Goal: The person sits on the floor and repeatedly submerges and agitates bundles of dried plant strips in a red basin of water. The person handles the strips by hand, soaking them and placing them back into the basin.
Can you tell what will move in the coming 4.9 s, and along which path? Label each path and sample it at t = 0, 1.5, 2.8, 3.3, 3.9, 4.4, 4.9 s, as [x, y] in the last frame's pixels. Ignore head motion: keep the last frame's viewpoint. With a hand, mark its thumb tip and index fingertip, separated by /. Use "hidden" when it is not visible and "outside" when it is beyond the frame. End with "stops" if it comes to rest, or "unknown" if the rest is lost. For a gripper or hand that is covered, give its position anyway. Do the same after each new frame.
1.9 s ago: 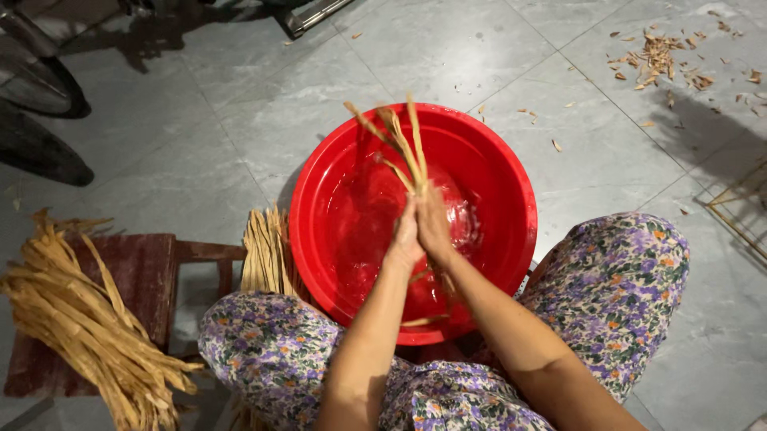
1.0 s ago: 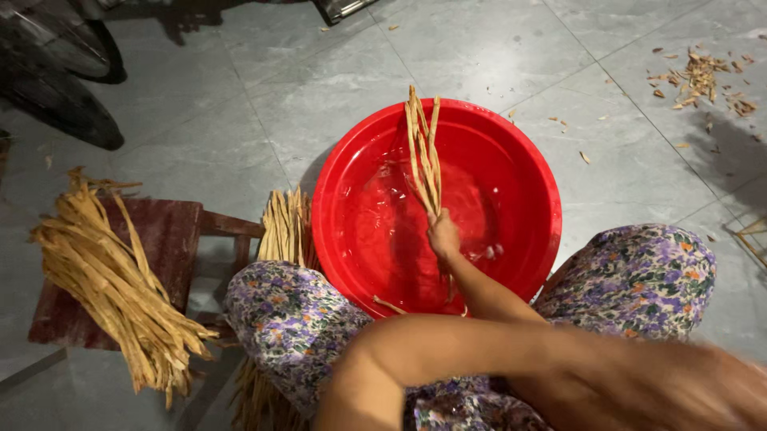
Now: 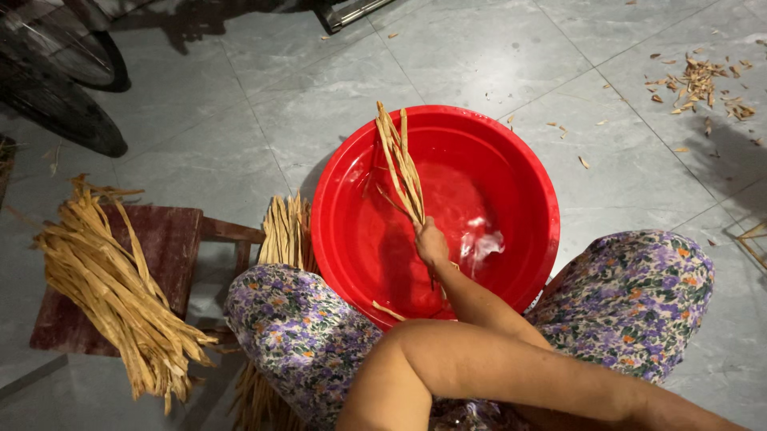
small bundle of tan plant strips: [416, 213] [424, 202] [421, 205] [424, 201] [376, 189] [400, 197] [402, 193]
left hand: outside [422, 200]/[447, 203] [420, 207]/[440, 210] [429, 204]/[447, 209] [392, 185]/[391, 193] [418, 209]/[437, 204] [418, 211]/[434, 201]
right hand: [411, 213]/[421, 220] [426, 198]/[428, 188] [423, 208]/[415, 200] [423, 223]/[433, 196] [433, 251]/[423, 248] [419, 216]/[415, 209] [420, 215]/[425, 196]

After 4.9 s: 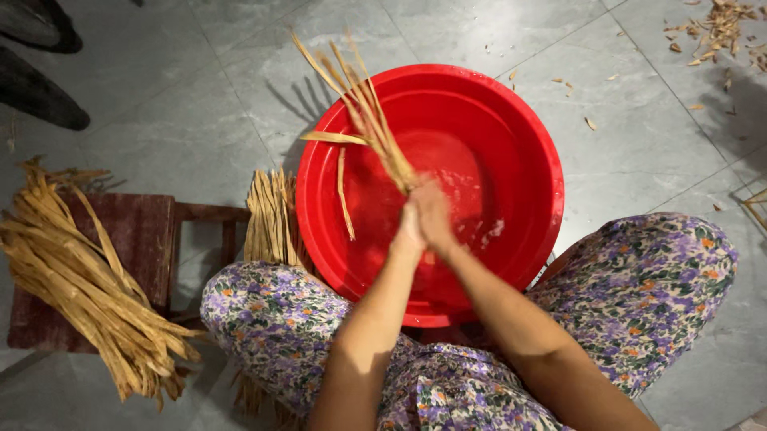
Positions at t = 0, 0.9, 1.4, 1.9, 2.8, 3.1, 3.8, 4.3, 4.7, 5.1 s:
small bundle of tan plant strips: [395, 163] [418, 176] [453, 199] [439, 189] [437, 192] [466, 216] [418, 198] [427, 213] [427, 213] [439, 183]
left hand: [413, 182]/[430, 170] [431, 219]/[429, 229] [423, 208]/[422, 217] [432, 186]/[450, 191] [435, 213]/[437, 213] [460, 227]/[461, 237] [414, 179]/[429, 179] [438, 195]/[437, 198] [436, 198]/[429, 182] [447, 189]/[447, 189]
right hand: [414, 186]/[420, 166] [411, 195]/[429, 178] [445, 207]/[443, 215] [435, 188]/[432, 185] [435, 193]/[438, 194] [455, 206]/[460, 206] [418, 191]/[415, 188] [434, 190]/[440, 181] [427, 188]/[434, 180] [441, 157]/[434, 145]

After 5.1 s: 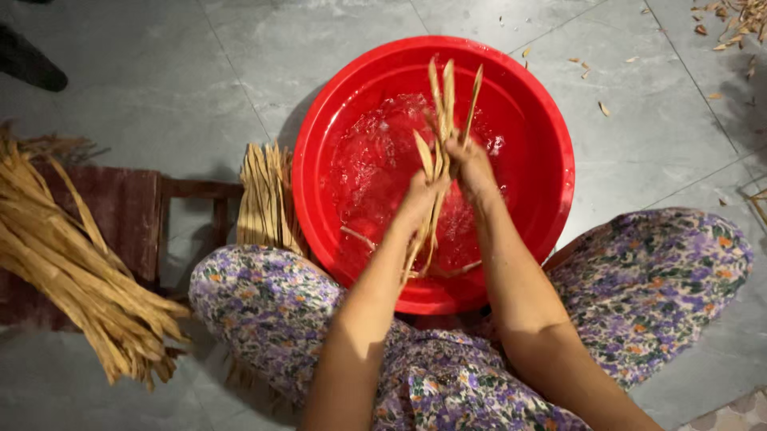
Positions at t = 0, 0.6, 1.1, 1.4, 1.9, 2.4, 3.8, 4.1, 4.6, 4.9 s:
small bundle of tan plant strips: [440, 165] [430, 117] [409, 104] [415, 105] [419, 106] [418, 105] [472, 121] [460, 128] [459, 128] [442, 138]
left hand: [448, 172]/[448, 171] [436, 131]/[439, 132] [414, 110]/[417, 97] [424, 112]/[428, 106] [431, 119]/[428, 108] [428, 120]/[429, 110] [450, 167]/[454, 163] [376, 100]/[396, 87] [409, 109]/[419, 117] [433, 144]/[430, 116]
right hand: [444, 138]/[437, 125] [454, 105]/[450, 105] [445, 114]/[443, 106] [432, 147]/[430, 141] [451, 95]/[446, 87] [462, 80]/[453, 81] [468, 74]/[461, 63] [442, 110]/[438, 96] [444, 99]/[432, 84] [424, 115]/[409, 92]

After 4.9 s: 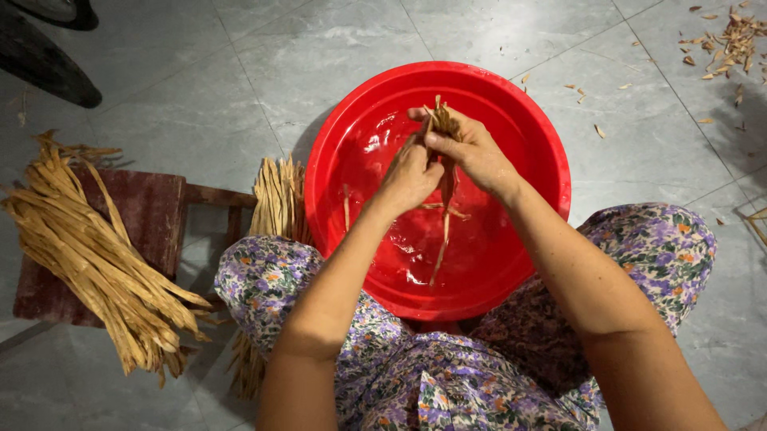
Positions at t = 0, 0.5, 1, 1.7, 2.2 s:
small bundle of tan plant strips: [446, 156] [464, 129] [513, 117] [414, 173] [405, 163]
left hand: [437, 162]/[435, 135] [442, 161]/[432, 136] [385, 166]/[357, 122] [439, 204]/[434, 231] [405, 146]/[415, 147]
right hand: [428, 133]/[414, 112] [503, 82]/[493, 86] [627, 69]/[592, 77] [467, 174]/[461, 178] [442, 183]/[438, 160]

